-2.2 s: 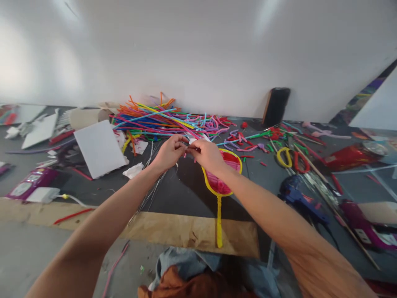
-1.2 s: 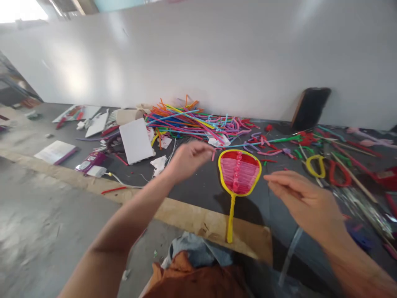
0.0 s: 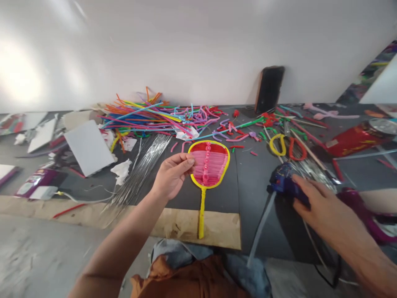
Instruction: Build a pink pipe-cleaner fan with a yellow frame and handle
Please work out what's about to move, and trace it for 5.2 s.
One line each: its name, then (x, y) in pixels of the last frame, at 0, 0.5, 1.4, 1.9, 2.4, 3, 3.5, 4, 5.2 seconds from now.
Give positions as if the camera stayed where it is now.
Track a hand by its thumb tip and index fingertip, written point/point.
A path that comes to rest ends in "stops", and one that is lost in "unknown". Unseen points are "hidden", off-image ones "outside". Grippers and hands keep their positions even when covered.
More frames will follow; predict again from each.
blue hot glue gun: (289, 185) (283, 183) (271, 179) (271, 179) (271, 179) (271, 179) (272, 175) (285, 176) (247, 182)
left hand: (195, 160)/(193, 160) (199, 175)/(202, 176) (198, 189)/(205, 187) (199, 188)/(204, 187) (197, 186)/(203, 185) (195, 179)/(198, 181) (203, 187)/(202, 187) (208, 175)/(206, 178) (206, 159)/(208, 169)

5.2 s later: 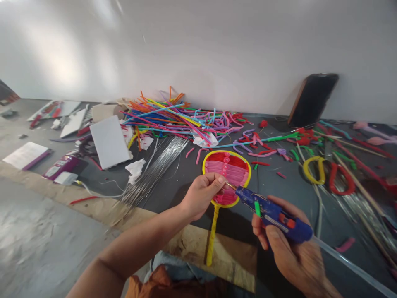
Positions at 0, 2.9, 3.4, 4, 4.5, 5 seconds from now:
blue hot glue gun: (277, 216) hidden hidden (326, 206) (331, 209) (338, 215)
left hand: (228, 177)/(226, 187) (208, 193)/(222, 188) (208, 201)/(223, 194) (205, 213)/(215, 208) (209, 224)/(208, 228) (203, 231)/(201, 237)

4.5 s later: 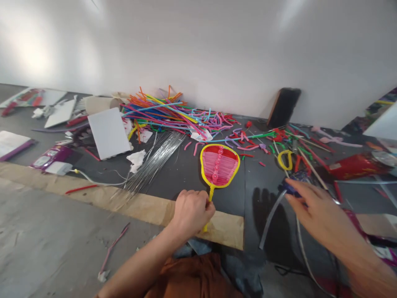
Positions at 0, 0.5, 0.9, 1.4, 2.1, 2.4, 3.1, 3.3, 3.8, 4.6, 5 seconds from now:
pink pipe-cleaner fan with yellow frame: (218, 167) (223, 164) (246, 145) (246, 142) (246, 144) (236, 138) (223, 155) (228, 164) (229, 176) (232, 178) (245, 159)
left hand: (206, 203)/(205, 207) (203, 206)/(201, 211) (225, 185)/(224, 185) (243, 181)/(236, 183) (242, 183)/(236, 186) (237, 178)/(230, 180) (215, 150)/(215, 147) (220, 156)/(221, 155) (219, 153)/(216, 158) (215, 150)/(219, 156) (230, 175)/(242, 197)
right hand: (287, 195)/(282, 183) (247, 169)/(244, 169) (271, 152)/(271, 145) (251, 159)/(247, 155) (250, 160)/(248, 156) (266, 151)/(253, 148) (244, 162)/(238, 156) (261, 153)/(253, 155) (258, 155)/(252, 159) (257, 155)/(252, 156) (275, 149)/(272, 151)

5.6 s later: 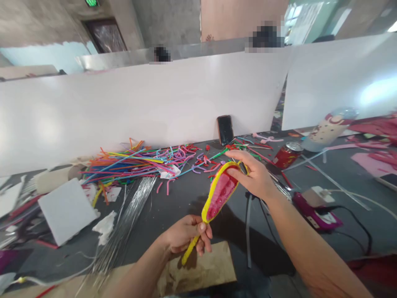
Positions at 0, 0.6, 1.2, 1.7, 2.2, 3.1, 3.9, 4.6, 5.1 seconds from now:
pink pipe-cleaner fan with yellow frame: (221, 192) (226, 197) (208, 180) (205, 187) (204, 190) (136, 188) (175, 181) (154, 186) (134, 195)
left hand: (207, 223)/(210, 237) (208, 227)/(210, 242) (199, 213)/(198, 217) (195, 218)/(196, 223) (196, 225)/(198, 230) (158, 210)/(158, 210) (185, 220)/(189, 216) (153, 246)/(153, 251) (143, 244)/(142, 250)
right hand: (229, 170)/(226, 157) (238, 169)/(231, 170) (265, 168)/(264, 168) (228, 187)/(226, 188) (226, 188)/(222, 187) (196, 212)/(194, 197) (182, 251)/(181, 256) (243, 203)/(247, 217) (211, 172)/(208, 166)

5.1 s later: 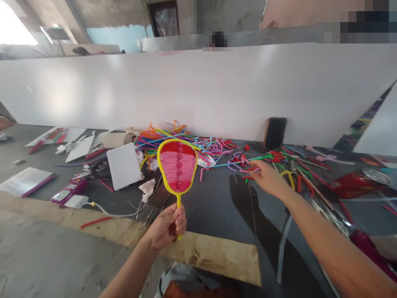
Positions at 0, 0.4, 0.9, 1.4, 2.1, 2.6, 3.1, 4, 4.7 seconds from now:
pink pipe-cleaner fan with yellow frame: (178, 168) (154, 165) (153, 164) (165, 167) (160, 163) (177, 161) (227, 190) (212, 183) (220, 192)
light blue pipe cleaner: (228, 164) (227, 163) (225, 165) (252, 158) (244, 173) (243, 168) (257, 163) (239, 164) (239, 164)
left hand: (181, 211)/(178, 216) (171, 203)/(169, 209) (171, 201)/(168, 207) (174, 209)/(174, 213) (175, 208)/(174, 213) (188, 200)/(186, 209) (189, 211)/(191, 215) (191, 218)/(191, 223) (197, 210)/(201, 226)
right hand: (250, 171)/(247, 164) (228, 167)/(224, 164) (226, 166)/(221, 169) (261, 163)/(256, 162) (240, 177)/(234, 179) (247, 171)/(238, 167) (264, 169)/(257, 166) (255, 169)/(248, 167) (213, 159)/(208, 159)

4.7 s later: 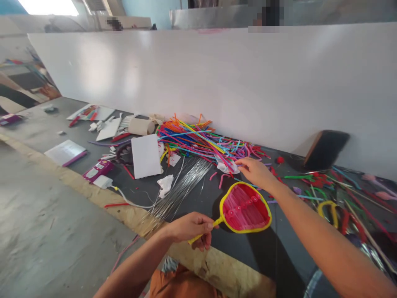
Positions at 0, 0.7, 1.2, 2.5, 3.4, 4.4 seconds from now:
pink pipe-cleaner fan with yellow frame: (244, 209) (233, 216) (238, 213) (245, 210) (254, 227) (250, 229)
light blue pipe cleaner: (294, 197) (294, 197) (294, 197) (294, 197) (294, 197) (287, 231)
yellow pipe cleaner: hidden hidden (205, 139) (253, 141) (255, 151) (255, 151)
left hand: (216, 224)/(216, 238) (211, 224)/(212, 237) (212, 228)/(211, 239) (213, 226)/(216, 232) (197, 212)/(209, 212) (215, 220)/(228, 216)
right hand: (239, 166)/(233, 164) (185, 162)/(176, 158) (191, 148)/(189, 144) (262, 140)/(261, 144) (301, 181)/(296, 167) (284, 236)/(275, 237)

